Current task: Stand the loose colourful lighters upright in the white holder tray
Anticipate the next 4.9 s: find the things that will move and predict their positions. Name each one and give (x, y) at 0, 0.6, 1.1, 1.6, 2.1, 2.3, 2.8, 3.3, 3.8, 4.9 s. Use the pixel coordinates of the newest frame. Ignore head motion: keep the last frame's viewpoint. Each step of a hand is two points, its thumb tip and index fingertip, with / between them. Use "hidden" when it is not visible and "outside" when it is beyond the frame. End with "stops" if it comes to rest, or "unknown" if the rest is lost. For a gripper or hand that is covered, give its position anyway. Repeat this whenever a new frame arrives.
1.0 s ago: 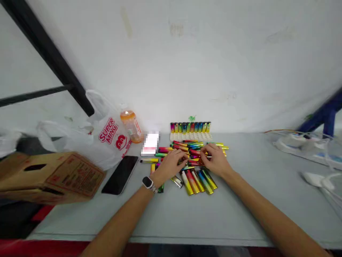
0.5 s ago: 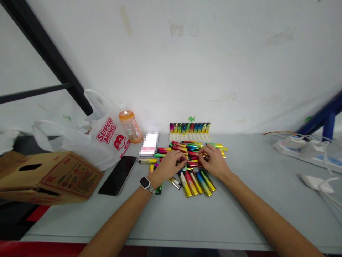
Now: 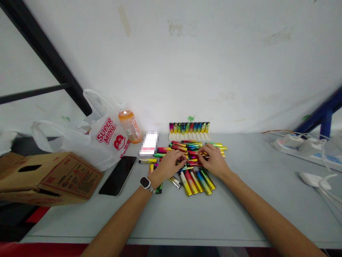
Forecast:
red and gold lighter: (193, 153) (193, 153) (193, 153) (193, 153) (193, 153) (193, 153) (194, 153) (196, 144) (198, 145) (202, 148)
right hand: (200, 154)/(199, 155) (200, 154)/(199, 155) (200, 154)/(199, 155) (200, 154)/(199, 155) (200, 154)/(199, 155) (200, 154)/(199, 156) (193, 154)/(195, 153) (193, 146)/(197, 146) unknown

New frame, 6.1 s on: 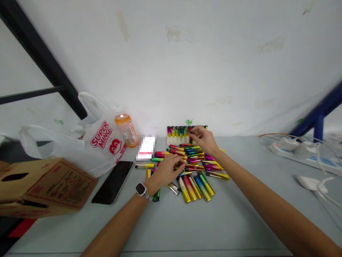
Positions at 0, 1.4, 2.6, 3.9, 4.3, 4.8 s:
red and gold lighter: hidden hidden (192, 147) (192, 153) (197, 154) (197, 153)
right hand: (191, 135)/(191, 132) (188, 137)/(184, 131) (194, 142)/(198, 142) (194, 145)/(190, 150) (190, 151)/(194, 155) (190, 151)/(193, 154)

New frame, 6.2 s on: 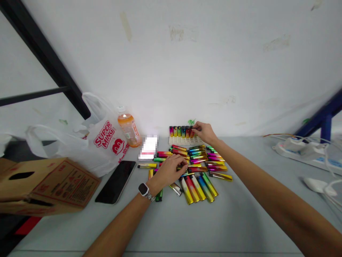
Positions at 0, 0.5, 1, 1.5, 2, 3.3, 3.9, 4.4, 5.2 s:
red and gold lighter: (180, 152) (180, 152) (179, 153) (185, 146) (181, 151) (179, 159) (181, 157) (183, 161) (197, 132)
left hand: (188, 166)/(187, 168) (188, 165)/(187, 168) (173, 154)/(173, 157) (183, 146)/(184, 148) (182, 140)/(184, 144) (174, 143)/(184, 162) (181, 149)/(183, 162) unknown
right hand: (193, 130)/(193, 130) (194, 137)/(192, 126) (179, 154)/(182, 152) (184, 152)/(189, 153) (195, 149)/(196, 153) (191, 154)/(193, 163) (190, 155)/(191, 163) (186, 157)/(187, 155) (196, 130)/(195, 129)

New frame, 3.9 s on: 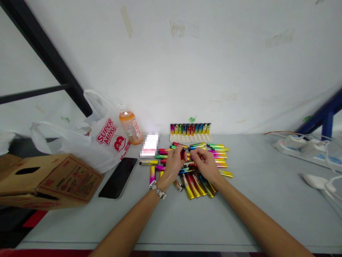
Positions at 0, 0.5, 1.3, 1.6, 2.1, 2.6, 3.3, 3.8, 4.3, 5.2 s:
red and gold lighter: (182, 153) (185, 157) (197, 129) stops
blue and gold lighter: hidden hidden (199, 145) (199, 145) (199, 145) (199, 145) (190, 144) (183, 150) (178, 151) (178, 152)
right hand: (190, 152)/(192, 160) (187, 153)/(188, 152) (197, 127)/(196, 127) (198, 127)/(196, 126) (199, 130)/(196, 124) (199, 149)/(194, 145) (192, 147)/(190, 146) (192, 154)/(189, 146) (192, 159)/(189, 157) (188, 160)/(188, 162)

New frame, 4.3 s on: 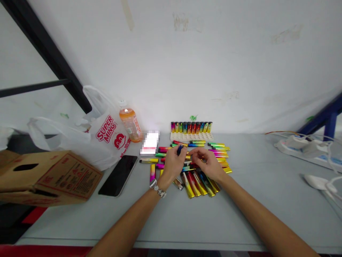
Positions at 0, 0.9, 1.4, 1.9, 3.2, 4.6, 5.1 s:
blue and gold lighter: (179, 150) (179, 150) (185, 157) (190, 154) (204, 128) stops
blue and gold lighter: (194, 146) (194, 146) (194, 146) (194, 146) (194, 146) (195, 145) (197, 135)
right hand: (192, 158)/(189, 155) (189, 158)/(189, 161) (190, 160)/(183, 153) (189, 158)/(186, 152) (204, 124)/(203, 125) (198, 146)/(194, 141) (193, 136)/(195, 137)

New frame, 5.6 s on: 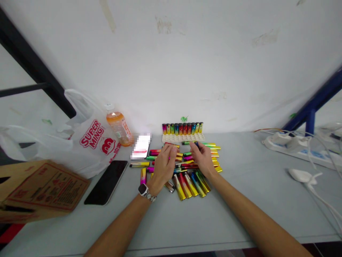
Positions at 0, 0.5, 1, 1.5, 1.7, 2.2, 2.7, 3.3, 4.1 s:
blue and gold lighter: (189, 143) (193, 150) (193, 150) (192, 151) (191, 147) (201, 129) (198, 128) stops
left hand: (175, 147)/(180, 153) (175, 147)/(180, 154) (175, 147)/(180, 154) (175, 148)/(180, 154) (175, 148)/(180, 154) (181, 150)/(184, 158) (182, 151)/(185, 158) (186, 153)/(185, 158) (180, 155)/(182, 158)

